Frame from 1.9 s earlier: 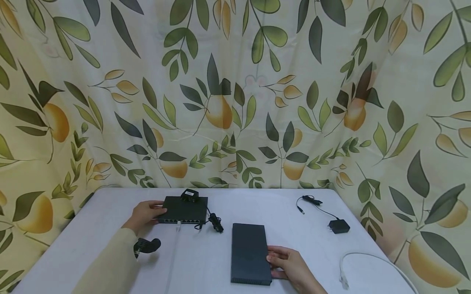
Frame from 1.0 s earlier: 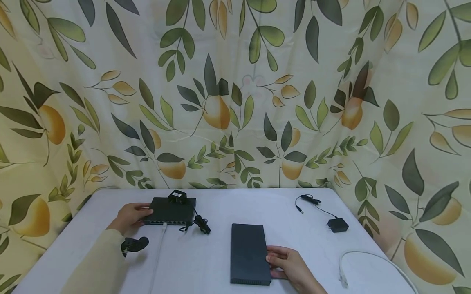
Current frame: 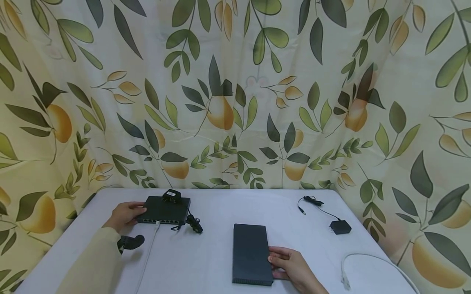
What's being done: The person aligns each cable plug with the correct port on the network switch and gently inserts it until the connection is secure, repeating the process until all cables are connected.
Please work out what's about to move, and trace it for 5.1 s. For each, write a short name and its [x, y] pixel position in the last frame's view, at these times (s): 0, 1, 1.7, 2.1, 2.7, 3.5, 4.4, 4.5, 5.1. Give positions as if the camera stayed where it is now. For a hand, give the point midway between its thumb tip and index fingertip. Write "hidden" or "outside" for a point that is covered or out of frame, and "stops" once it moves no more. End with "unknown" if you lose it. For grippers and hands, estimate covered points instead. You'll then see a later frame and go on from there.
plain dark gray network switch: [252, 254] [246, 241] [244, 230] [244, 231] [244, 230] [243, 231] [243, 230] [244, 231] [249, 228]
right hand: [276, 254] [269, 240] [266, 229] [266, 229] [267, 229] [266, 239] [267, 244] [268, 243] [280, 231]

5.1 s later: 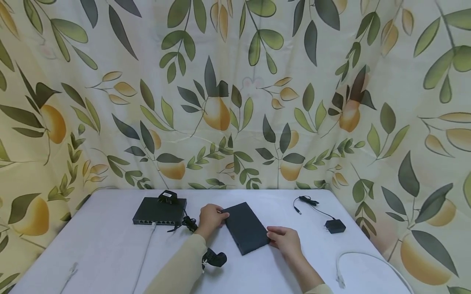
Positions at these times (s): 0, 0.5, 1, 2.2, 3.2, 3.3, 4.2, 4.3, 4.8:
right hand: [275, 231] [282, 228] [273, 236] [275, 229] [275, 217] [274, 217] [307, 206] [305, 207] [303, 208]

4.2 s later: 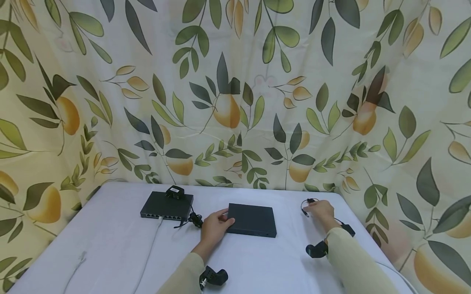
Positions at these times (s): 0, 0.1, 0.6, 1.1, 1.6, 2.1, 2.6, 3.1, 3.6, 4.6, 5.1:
right hand: [315, 208] [313, 209] [311, 210] [311, 211] [312, 215] [310, 223] [307, 234] [305, 242] [300, 247] [302, 239] [295, 238]

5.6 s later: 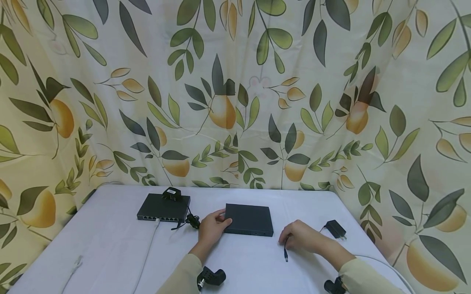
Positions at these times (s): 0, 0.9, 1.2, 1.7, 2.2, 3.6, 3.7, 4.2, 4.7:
black power adapter with bundled cord: [335, 229] [335, 229] [335, 229] [335, 229] [332, 233] [327, 240] [326, 240] [324, 242] [324, 243]
right hand: [290, 244] [290, 243] [290, 241] [290, 238] [289, 241] [281, 243] [281, 243] [276, 244] [275, 244]

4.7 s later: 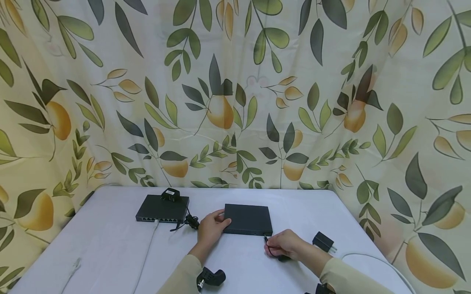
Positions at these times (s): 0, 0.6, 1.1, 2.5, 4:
right hand: [274, 243] [273, 242] [273, 241] [276, 234] [332, 226]

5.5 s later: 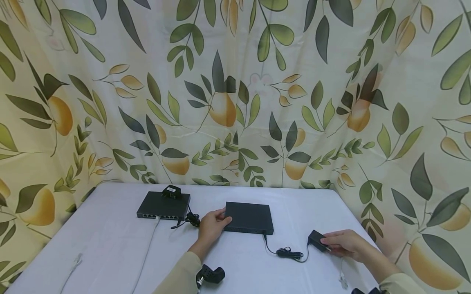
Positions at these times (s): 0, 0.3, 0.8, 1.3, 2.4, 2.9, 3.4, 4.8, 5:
black power adapter with bundled cord: [319, 240] [310, 228] [284, 213] [264, 209] [250, 212] [252, 212] [253, 211] [257, 215] [258, 217]
right hand: [329, 239] [322, 227] [296, 209] [277, 205] [263, 208] [266, 206] [277, 204] [283, 218] [283, 223]

